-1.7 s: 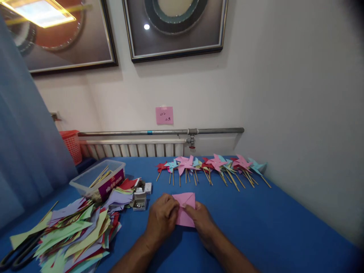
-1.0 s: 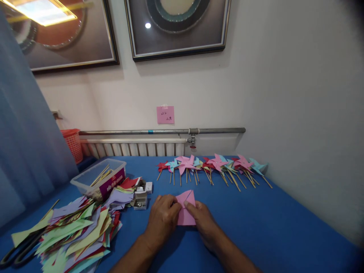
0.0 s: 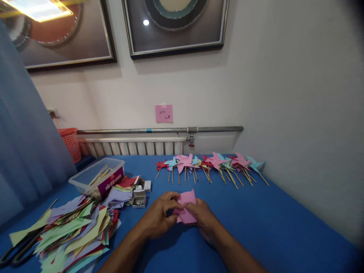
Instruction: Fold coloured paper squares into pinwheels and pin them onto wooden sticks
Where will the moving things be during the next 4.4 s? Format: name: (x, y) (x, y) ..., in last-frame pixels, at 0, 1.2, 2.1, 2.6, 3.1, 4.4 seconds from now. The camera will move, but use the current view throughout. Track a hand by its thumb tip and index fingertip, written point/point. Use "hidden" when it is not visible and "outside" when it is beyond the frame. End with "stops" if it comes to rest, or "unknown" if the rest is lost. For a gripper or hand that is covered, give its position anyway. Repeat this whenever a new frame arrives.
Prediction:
pink paper pinwheel: (185, 207) (183, 205) (181, 204) (179, 205) (178, 207) (174, 206)
left hand: (175, 216)/(185, 211) (174, 209)/(175, 212) (178, 202)/(175, 207) (178, 205)/(172, 207) stops
right hand: (182, 203)/(178, 202) (179, 205)/(176, 203) (178, 201)/(177, 201) (177, 204)/(175, 203) (185, 193)/(179, 198) (180, 206)/(177, 206)

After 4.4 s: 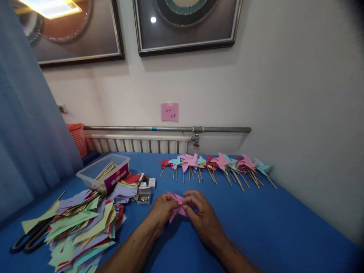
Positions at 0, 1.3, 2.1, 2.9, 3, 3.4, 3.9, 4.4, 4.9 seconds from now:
left hand: (182, 205)/(179, 206) (185, 207)/(183, 208) (186, 203)/(181, 207) (184, 207)/(178, 207) (184, 206)/(178, 207) (182, 203)/(177, 206) (176, 198)/(172, 200) (177, 199)/(174, 201) (181, 202)/(176, 204)
right hand: (185, 204)/(182, 205) (182, 204)/(190, 184) (185, 203)/(187, 193) (185, 197)/(187, 194) (185, 196)/(187, 194) (188, 194)/(189, 195) (190, 208)/(182, 187) (188, 211)/(184, 208) (183, 202)/(187, 208)

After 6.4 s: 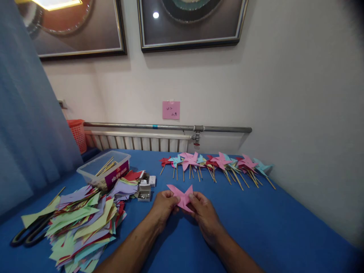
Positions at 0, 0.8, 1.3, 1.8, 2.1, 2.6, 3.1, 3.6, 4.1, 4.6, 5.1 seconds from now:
right hand: (188, 192)/(186, 197) (184, 198)/(183, 194) (182, 198)/(183, 200) (182, 197)/(182, 200) (180, 202)/(183, 200) (185, 198)/(184, 200) (184, 197)/(183, 201) (181, 198)/(182, 199) (186, 197)/(185, 201) stops

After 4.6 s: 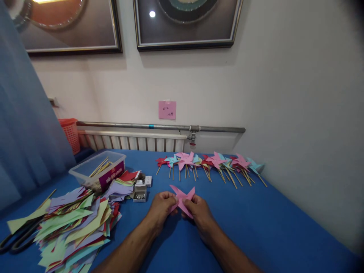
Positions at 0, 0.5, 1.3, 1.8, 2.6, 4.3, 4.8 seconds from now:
pink paper pinwheel: (182, 200) (179, 200) (184, 199) (190, 192) (188, 194) stops
left hand: (181, 198)/(177, 202) (180, 198)/(174, 203) (180, 191)/(176, 202) (179, 197)/(176, 203) (137, 199)/(139, 201) (172, 200)/(171, 203) (169, 201)/(171, 204)
right hand: (181, 198)/(181, 201) (181, 196)/(180, 199) (184, 198)/(182, 198) (189, 191)/(190, 194) (187, 194)/(189, 197) (186, 194)/(186, 197) (185, 195)/(185, 197)

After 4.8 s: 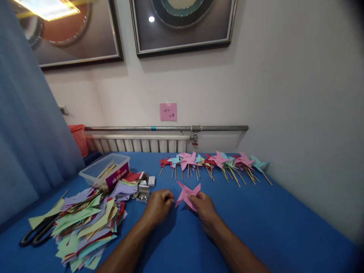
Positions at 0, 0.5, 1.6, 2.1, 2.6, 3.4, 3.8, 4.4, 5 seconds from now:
left hand: (171, 200)/(173, 203) (168, 206)/(172, 210) (181, 200)/(183, 202) (179, 198)/(181, 202) (181, 198)/(178, 203) (178, 198)/(176, 200) stops
right hand: (187, 194)/(186, 196) (187, 194)/(186, 196) (179, 198)/(179, 194) (179, 197)/(178, 195) (178, 197)/(178, 196) stops

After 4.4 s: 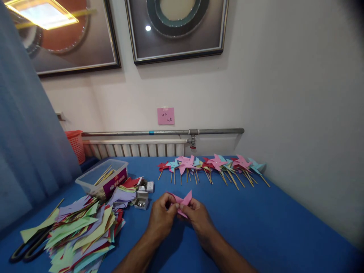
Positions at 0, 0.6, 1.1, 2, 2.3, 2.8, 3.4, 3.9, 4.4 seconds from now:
left hand: (177, 204)/(175, 207) (177, 203)/(175, 206) (175, 203)/(174, 205) (183, 207)/(181, 207) (182, 206)/(179, 208) (180, 200)/(176, 204) (180, 206)/(178, 199) (184, 212)/(183, 201) (183, 211)/(183, 202)
right hand: (177, 203)/(178, 203) (176, 203)/(177, 204) (177, 202)/(175, 200) (176, 206)/(175, 201) (176, 205)/(175, 201) (179, 203)/(180, 202) (181, 199)/(182, 199) stops

